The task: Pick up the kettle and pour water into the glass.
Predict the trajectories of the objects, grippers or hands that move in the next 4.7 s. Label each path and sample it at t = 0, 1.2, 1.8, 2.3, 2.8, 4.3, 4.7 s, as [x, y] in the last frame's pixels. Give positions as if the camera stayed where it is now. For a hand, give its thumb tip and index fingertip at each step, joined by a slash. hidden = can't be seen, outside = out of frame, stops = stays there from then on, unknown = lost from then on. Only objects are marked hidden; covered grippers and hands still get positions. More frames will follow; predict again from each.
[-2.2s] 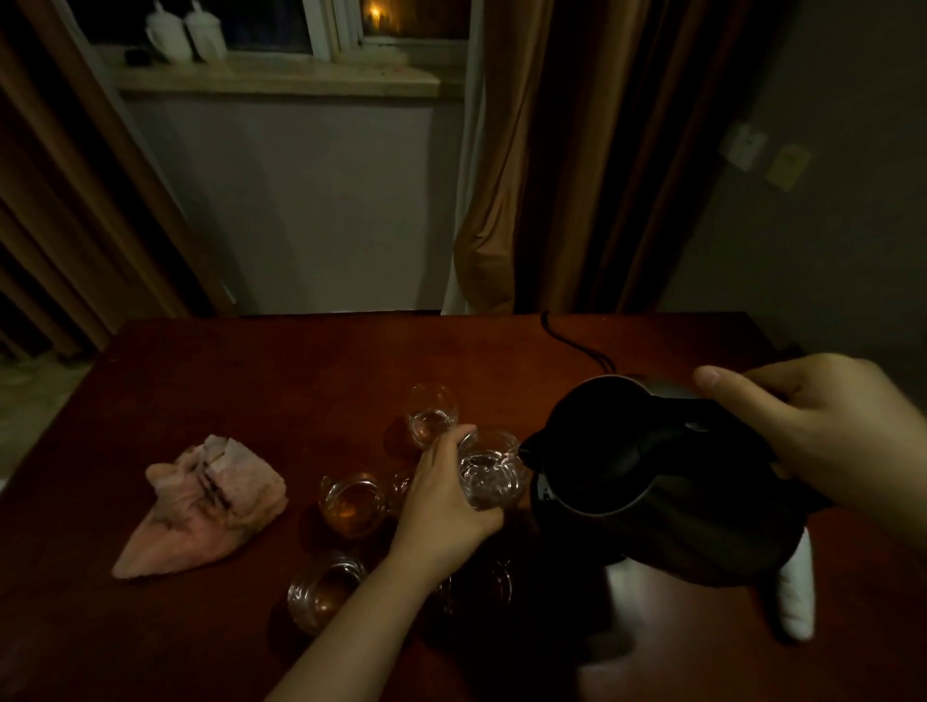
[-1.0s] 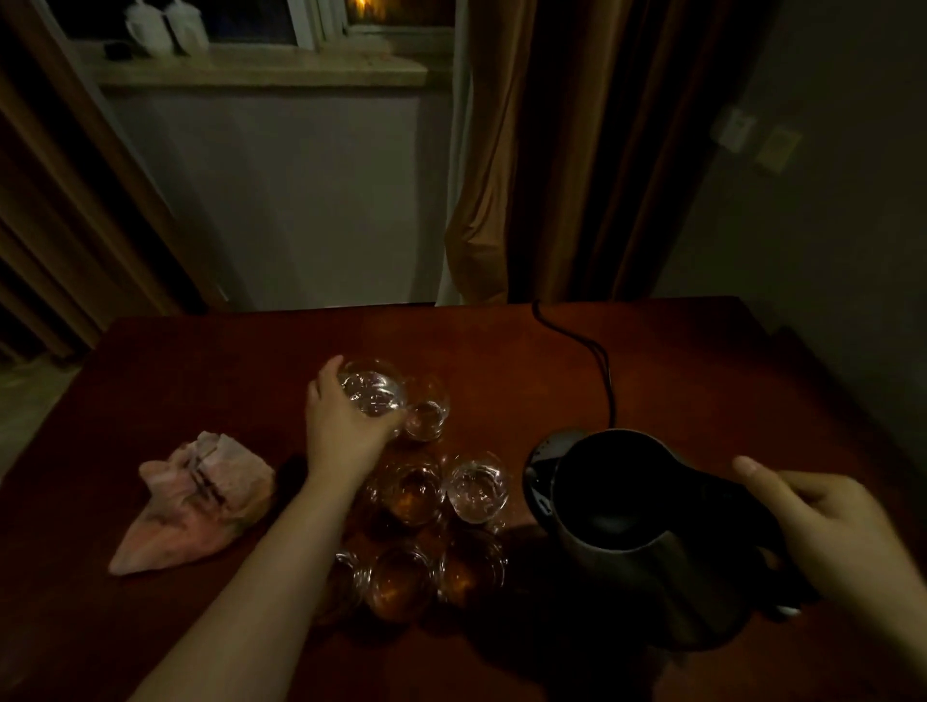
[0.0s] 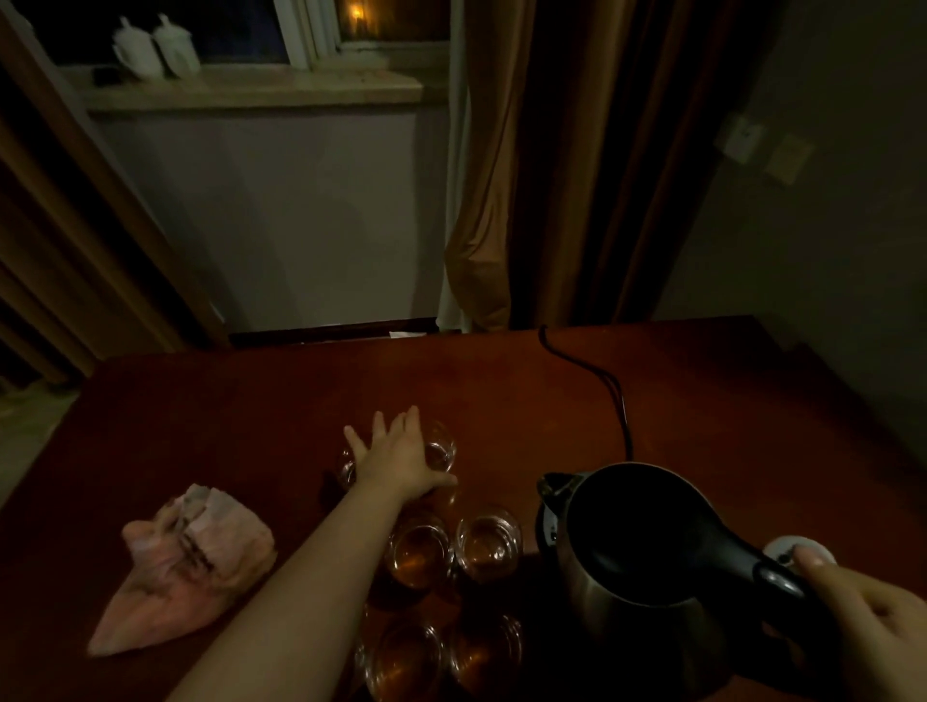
steel electric kettle with black lid: [652, 582] [702, 561] [702, 568] [706, 572] [711, 567] hidden hidden
small clear glass: [437, 449] [488, 510] [483, 517] [487, 517] [486, 522] hidden hidden
left hand: [456, 475]/[412, 398] [510, 541]/[476, 452] [496, 560]/[470, 465] [504, 562]/[474, 464] [504, 568]/[474, 471] unknown
right hand: [759, 543]/[745, 591] [744, 506]/[729, 508] [733, 527]/[711, 497] [729, 533]/[710, 500] [723, 504]/[717, 511] unknown

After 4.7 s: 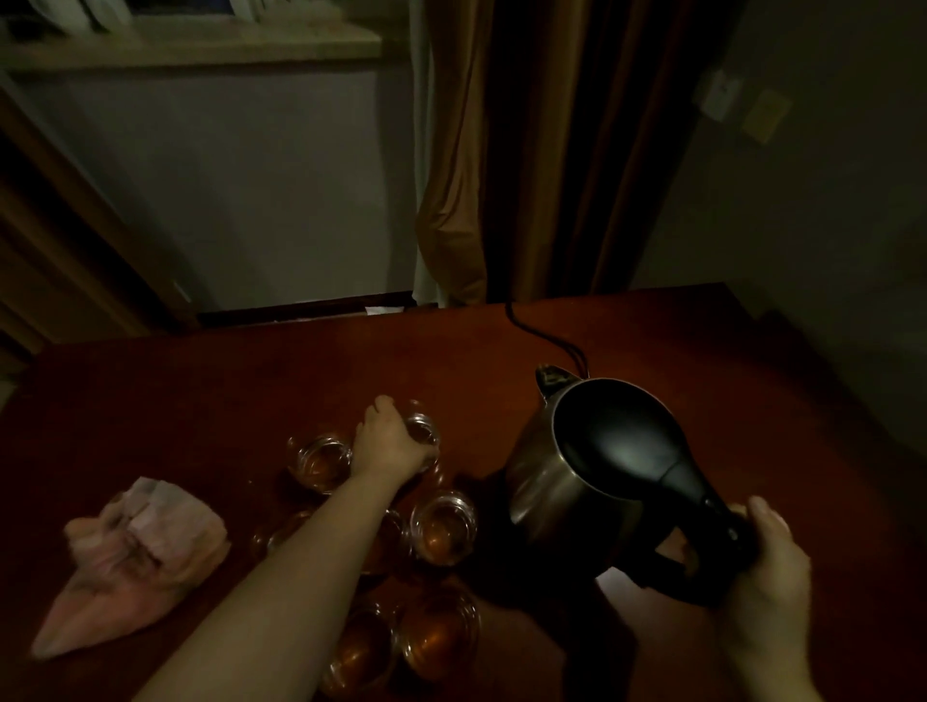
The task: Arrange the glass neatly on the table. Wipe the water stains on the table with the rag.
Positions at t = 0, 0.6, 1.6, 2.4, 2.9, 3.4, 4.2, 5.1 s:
small clear glass: [320, 457] [320, 457] [320, 457] [352, 425] [389, 396] [380, 402] stops
small clear glass: hidden [416, 439] [416, 439] [408, 425] [435, 389] stops
small clear glass: [284, 538] [284, 538] [284, 538] [284, 538] [284, 538] [284, 538] [311, 409] [318, 415]

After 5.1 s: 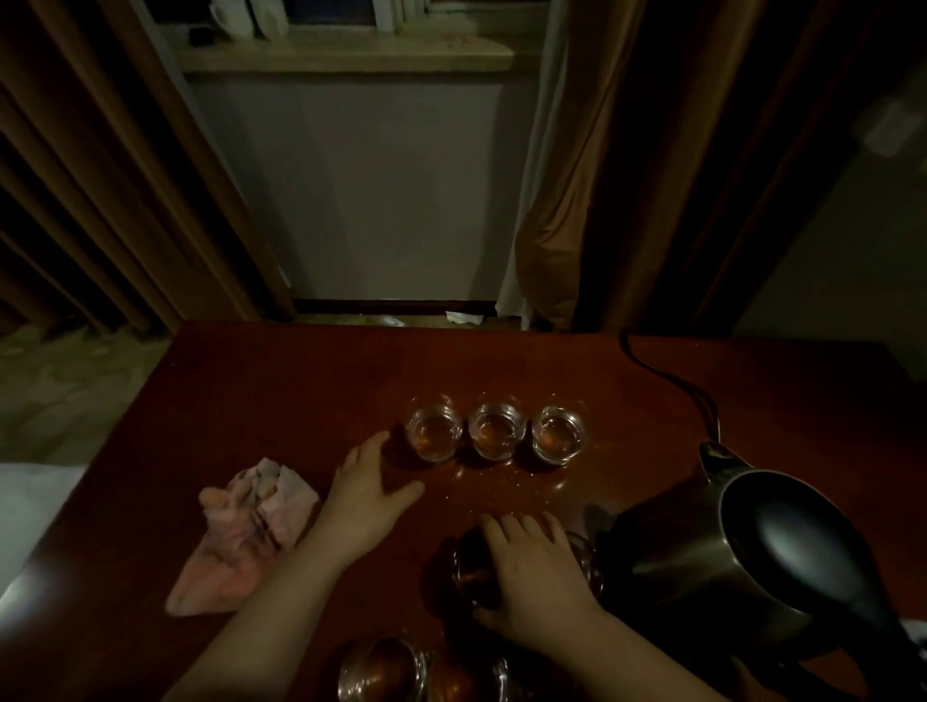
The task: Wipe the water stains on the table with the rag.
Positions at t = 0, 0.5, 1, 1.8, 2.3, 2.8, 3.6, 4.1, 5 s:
pink rag: [243, 533] [287, 524] [478, 508] [486, 494] [381, 518] [310, 561] stops
small clear glass: [481, 567] [480, 572] [488, 579] [463, 564] [508, 492] [531, 477] [544, 493] stops
small clear glass: [577, 564] [577, 564] [577, 564] [577, 564] [577, 564] [577, 564] [564, 570] [562, 571] [483, 527]
small clear glass: [382, 672] [382, 672] [382, 672] [382, 672] [382, 672] [382, 672] [407, 558] [473, 482] [481, 484]
left hand: [423, 478]/[386, 424] [291, 515]/[281, 473] [452, 504]/[509, 467] [471, 522]/[496, 486] [377, 517]/[379, 474] [404, 624]/[407, 531] [435, 594]/[409, 492] [497, 511]/[459, 447] [503, 577]/[472, 475]
right hand: [471, 601]/[474, 500] [471, 609]/[473, 505] [471, 664]/[482, 549] [453, 608]/[458, 500] [484, 517]/[516, 435] [511, 502]/[542, 439] [526, 580]/[568, 510] [531, 596]/[570, 504] [451, 561]/[494, 450]

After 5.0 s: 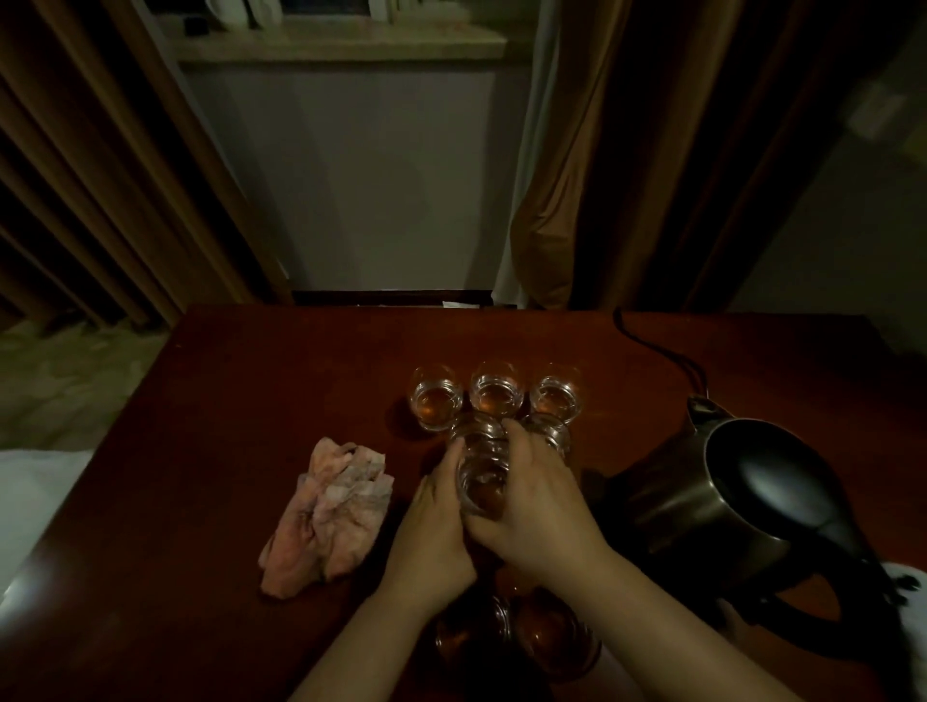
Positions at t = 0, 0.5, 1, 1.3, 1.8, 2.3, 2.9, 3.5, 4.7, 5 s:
pink rag: [329, 514] [329, 514] [329, 514] [329, 514] [341, 501] [465, 551] [552, 549] [428, 555] [320, 627] [320, 627]
small clear glass: [546, 436] [546, 436] [537, 444] [547, 448] [556, 452] stops
small clear glass: [487, 475] [414, 466] [414, 449] [422, 449] stops
small clear glass: [474, 630] [474, 630] [474, 630] [474, 630] [474, 630] [474, 630] [474, 630] [474, 630] [477, 630] [527, 566]
small clear glass: [556, 633] [556, 633] [556, 633] [556, 633] [556, 633] [551, 631] [566, 642] [567, 636] [443, 517] [443, 517]
left hand: [506, 526]/[475, 432] [449, 493]/[400, 448] [446, 480]/[401, 433] [451, 477]/[402, 430] [364, 517]/[316, 461] [432, 558]/[470, 521] [534, 564]/[576, 551] [405, 576]/[440, 537] [508, 675]/[465, 564] [555, 599]/[500, 513]
right hand: [457, 509]/[496, 408] [542, 498]/[564, 442] [516, 470]/[559, 401] [529, 469]/[571, 403] [518, 612]/[527, 499] [537, 664]/[538, 553] [549, 682]/[541, 572] [543, 666]/[566, 547] [514, 530]/[518, 491] [513, 645]/[541, 531]

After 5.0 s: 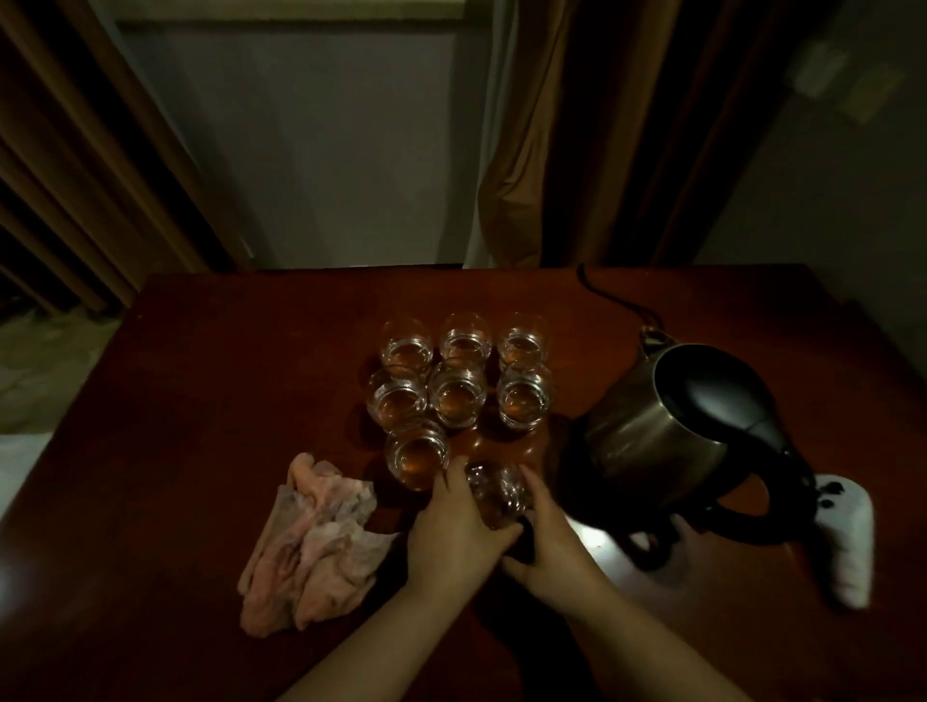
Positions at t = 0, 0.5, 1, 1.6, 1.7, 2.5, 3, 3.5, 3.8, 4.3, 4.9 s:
pink rag: [313, 544] [313, 544] [313, 544] [390, 564] [436, 582] [587, 506] [585, 530] [537, 472] [509, 487] [582, 510] [598, 528]
small clear glass: [497, 494] [481, 458] [481, 453] [479, 454] [479, 454] [479, 454] [487, 448] [429, 396] [416, 392] [476, 436] [471, 455]
left hand: [523, 519]/[471, 448] [430, 457]/[393, 414] [441, 472]/[385, 423] [433, 604]/[382, 526] [469, 620]/[422, 532] [549, 552]/[541, 512] [531, 461]/[455, 404] [468, 414]/[399, 355] [456, 415]/[390, 350] [513, 458]/[452, 393] [505, 480]/[447, 423]
right hand: [486, 562]/[510, 464] [458, 488]/[482, 440] [459, 483]/[500, 411] [554, 545]/[566, 506] [556, 556]/[561, 522] [577, 529]/[573, 492] [514, 639]/[515, 521] [484, 507]/[476, 448] [459, 531]/[433, 489] [528, 531]/[535, 483] [600, 552]/[585, 490]

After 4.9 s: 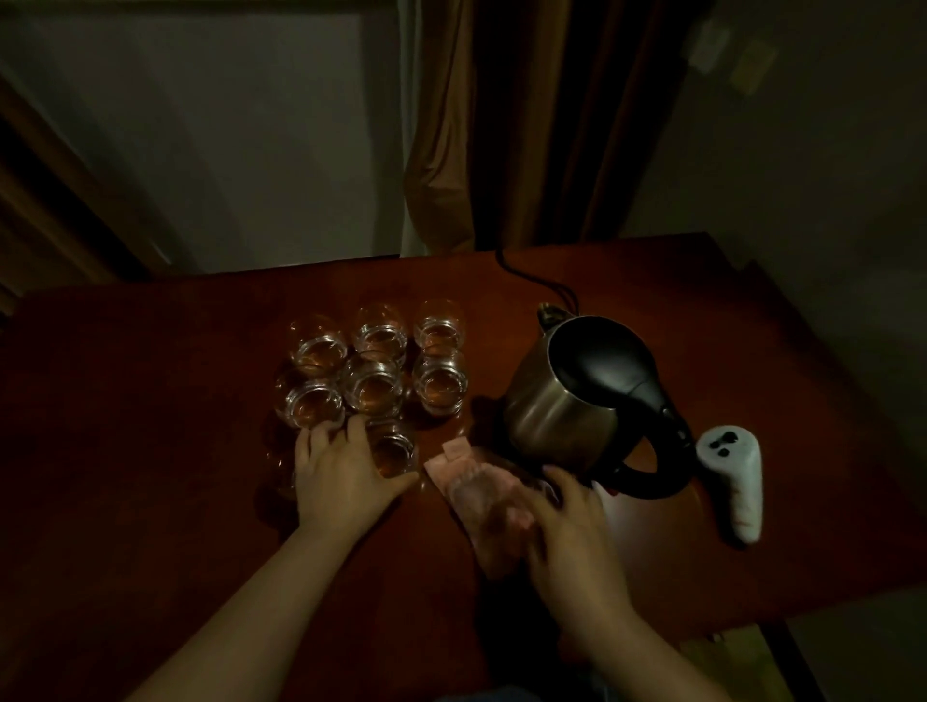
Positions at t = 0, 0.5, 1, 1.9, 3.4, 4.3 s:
pink rag: [485, 504] [528, 533] [392, 609] [342, 553] [452, 462] [435, 512]
small clear glass: [388, 447] [386, 453] [386, 453] [386, 453] [386, 453] [383, 403]
small clear glass: hidden hidden [310, 463] [247, 485] [308, 459] hidden
left hand: [423, 468]/[361, 417] [407, 478]/[354, 409] [342, 481]/[275, 429] [294, 508]/[226, 453] [388, 468]/[312, 395] [416, 417]/[359, 350]
right hand: [516, 525]/[498, 467] [538, 586]/[516, 518] [368, 657]/[338, 597] [333, 589]/[312, 521] [448, 502]/[445, 439] [407, 536]/[372, 483]

